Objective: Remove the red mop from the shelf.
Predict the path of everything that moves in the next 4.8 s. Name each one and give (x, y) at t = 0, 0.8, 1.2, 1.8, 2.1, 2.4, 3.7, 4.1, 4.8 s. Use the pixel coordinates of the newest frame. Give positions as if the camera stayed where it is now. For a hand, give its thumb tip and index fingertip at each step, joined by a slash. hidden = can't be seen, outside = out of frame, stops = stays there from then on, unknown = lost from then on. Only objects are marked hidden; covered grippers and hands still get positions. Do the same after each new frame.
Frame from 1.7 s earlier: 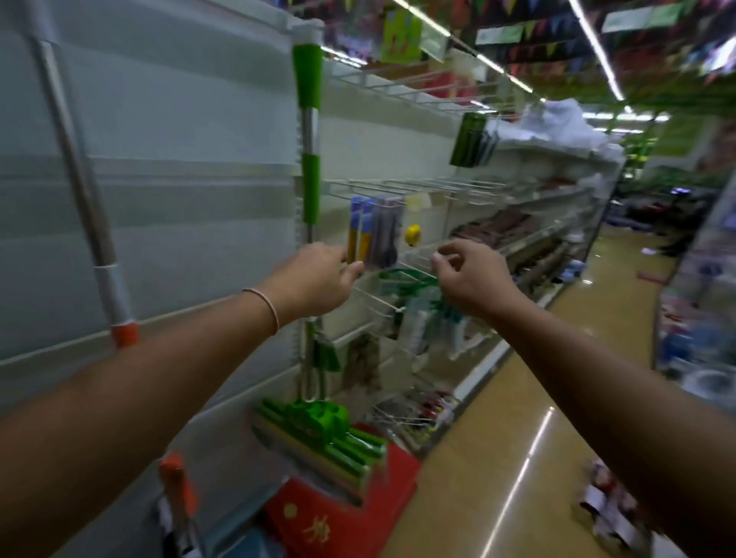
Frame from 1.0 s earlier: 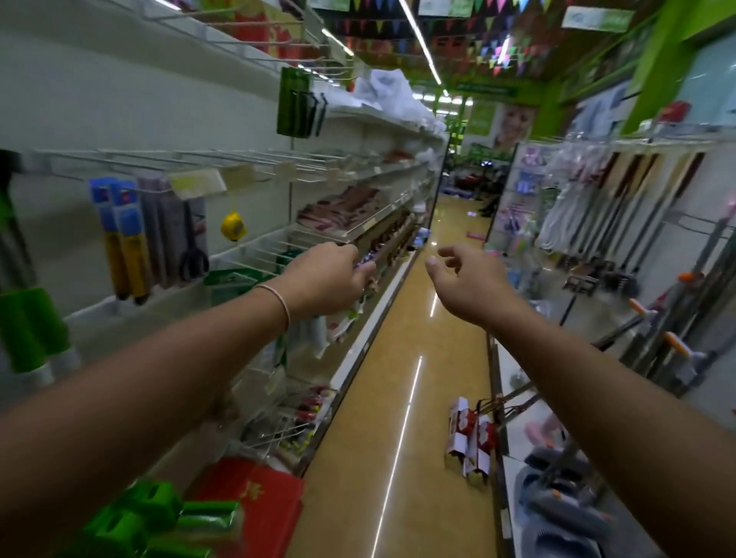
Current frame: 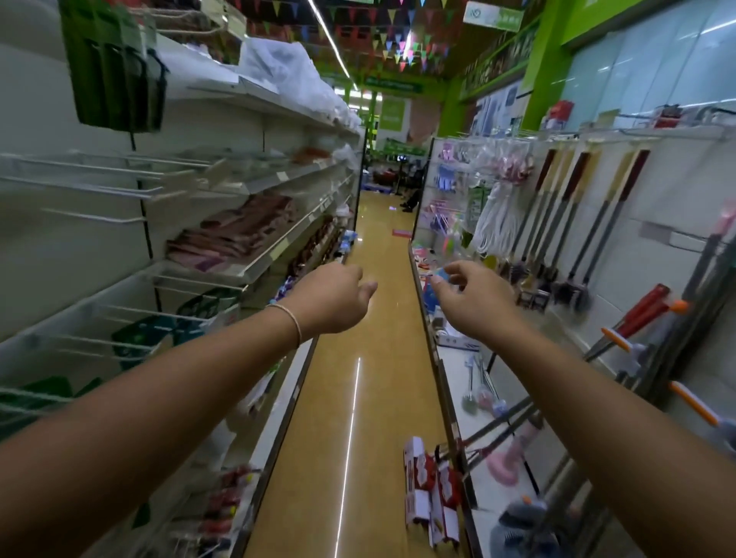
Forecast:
red-handled sponge mop: (527, 419) (527, 419) (527, 419) (527, 419) (527, 419) (527, 419) (537, 393) (518, 387) (482, 377)
left hand: (375, 278)/(357, 288) (378, 224)/(368, 230) (409, 217)/(405, 218) (451, 225)/(447, 225) (477, 245)/(475, 246) (505, 273)/(506, 275) (533, 366)/(532, 365) (523, 361)/(529, 363) (484, 344)/(490, 347)
right hand: (432, 275)/(444, 265) (406, 220)/(413, 216) (444, 218)/(454, 217) (490, 228)/(501, 227) (510, 241)/(521, 242) (540, 273)/(552, 277) (559, 347)/(565, 354) (540, 339)/(543, 345) (496, 322)/(502, 327)

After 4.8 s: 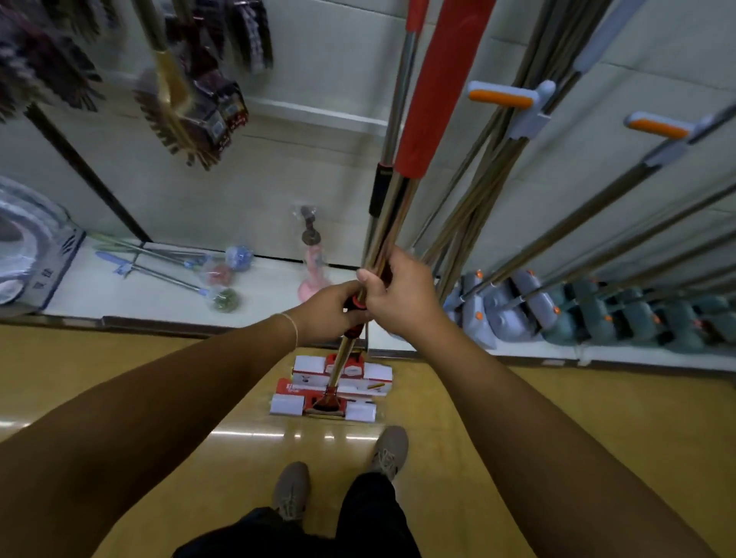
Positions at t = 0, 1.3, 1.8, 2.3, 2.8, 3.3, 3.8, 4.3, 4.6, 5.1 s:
red-handled sponge mop: (357, 319) (666, 382) outside outside outside outside outside outside outside outside
left hand: (374, 311)/(376, 300) outside outside outside outside outside outside outside outside outside
right hand: (362, 270)/(371, 262) outside outside outside outside outside outside outside outside unknown

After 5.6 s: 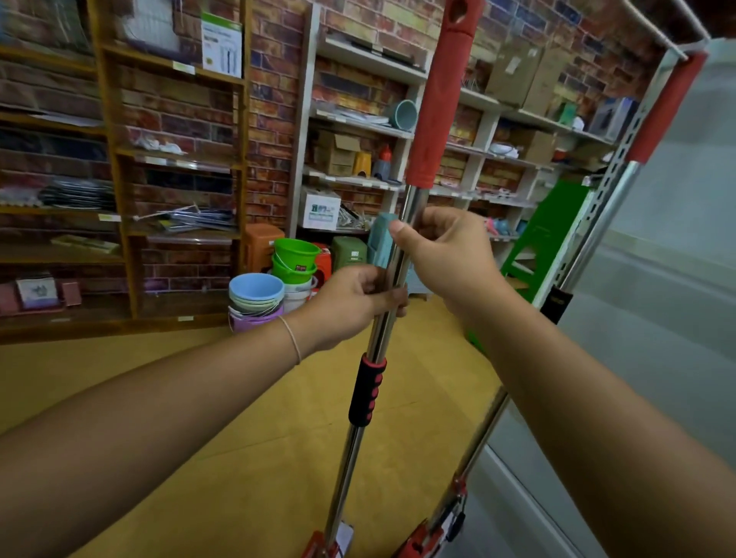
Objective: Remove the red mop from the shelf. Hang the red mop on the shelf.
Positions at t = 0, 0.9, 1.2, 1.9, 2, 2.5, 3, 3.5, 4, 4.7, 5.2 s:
red-handled sponge mop: (367, 391) (393, 306) (393, 278) (433, 273) (437, 274) (461, 284) (497, 295) (516, 299) (518, 303) (525, 310) (525, 310)
left hand: (403, 293)/(407, 289) (455, 213)/(459, 217) (470, 203)/(464, 201) (524, 184)/(519, 194) (531, 185)/(527, 196) (553, 200)/(550, 208) (584, 204)/(579, 216) (600, 205)/(595, 217) (602, 208)/(598, 216) (515, 318)/(522, 304) (695, 446)/(690, 432)
right hand: (393, 218)/(394, 230) (441, 162)/(446, 181) (472, 92)/(474, 113) (531, 76)/(531, 95) (536, 79)/(533, 96) (563, 103)/(561, 120) (594, 118)/(602, 127) (610, 129)/(618, 144) (610, 129)/(616, 149) (613, 292)/(608, 327) outside

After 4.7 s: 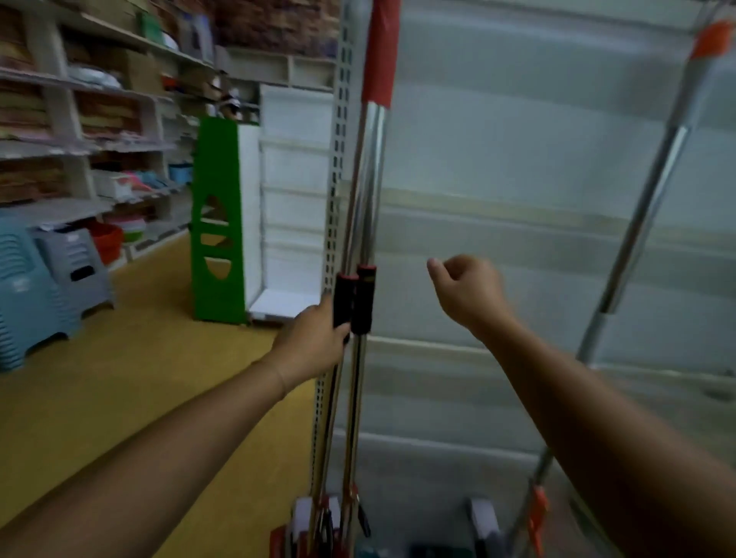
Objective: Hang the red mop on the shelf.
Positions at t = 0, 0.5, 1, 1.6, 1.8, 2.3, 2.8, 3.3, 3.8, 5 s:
left hand: (347, 323)/(335, 300) (571, 366)/(542, 349) outside outside outside outside outside outside unknown
right hand: (431, 256)/(441, 291) (636, 353)/(637, 387) outside unknown

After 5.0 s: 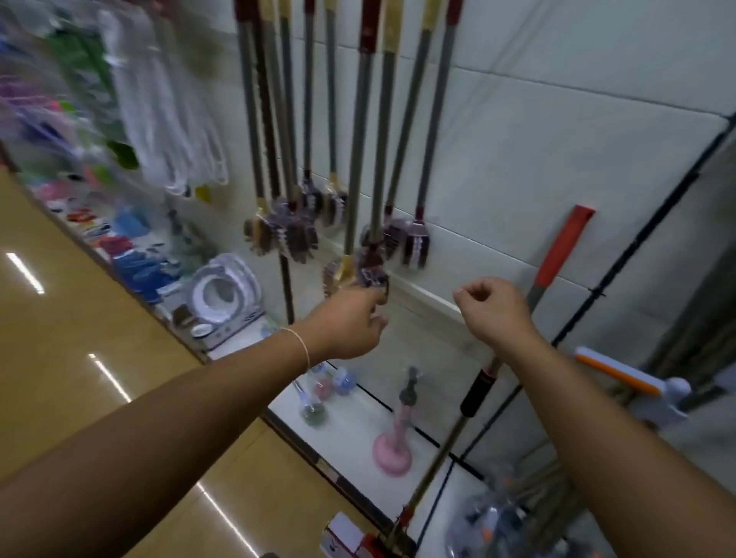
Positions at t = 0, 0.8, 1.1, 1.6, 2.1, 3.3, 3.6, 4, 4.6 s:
red-handled sponge mop: (477, 394) (480, 400) (474, 404) (457, 438) (449, 451) outside outside hidden hidden
left hand: (385, 313)/(381, 304) (452, 363)/(452, 351) (457, 364)/(456, 353) (505, 387)/(507, 386) (488, 405)/(495, 408) outside unknown
right hand: (455, 290)/(456, 298) (511, 309)/(535, 309) (515, 303)/(518, 306) (503, 341)/(508, 346) (494, 359)/(500, 363) outside unknown

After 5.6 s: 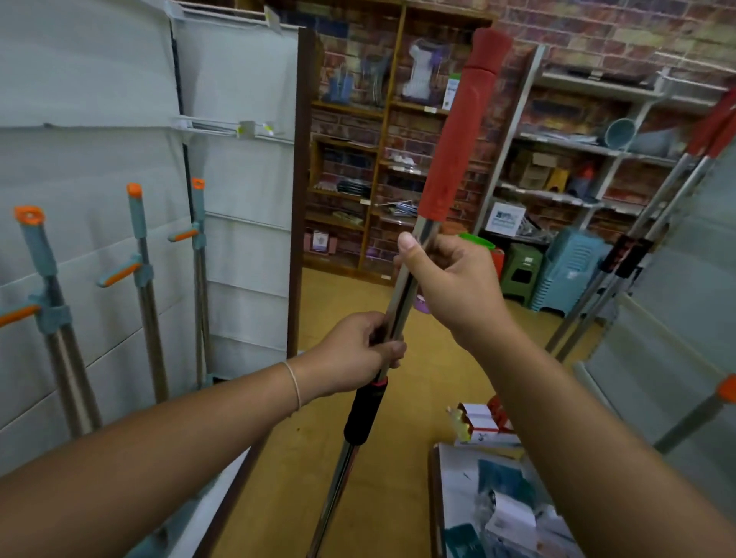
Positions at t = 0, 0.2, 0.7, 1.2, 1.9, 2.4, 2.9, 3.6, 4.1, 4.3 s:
red-handled sponge mop: (365, 411) (386, 358) (410, 271) (438, 241) (497, 222) (525, 212) (547, 203) (560, 206) (562, 209) (564, 212)
left hand: (404, 342)/(404, 338) (418, 308)/(416, 306) (441, 245)/(439, 246) (473, 205)/(474, 204) (540, 189)/(540, 186) (577, 180)/(576, 176) (605, 170)/(606, 171) (622, 172)/(623, 169) (621, 172)/(623, 174) (627, 178)/(628, 178)
right hand: (403, 232)/(399, 256) (418, 210)/(419, 232) (442, 165)/(445, 186) (470, 157)/(472, 168) (547, 143)/(546, 145) (582, 136)/(578, 138) (614, 125)/(607, 127) (630, 124)/(626, 125) (634, 126)/(640, 128) (639, 132)/(635, 135)

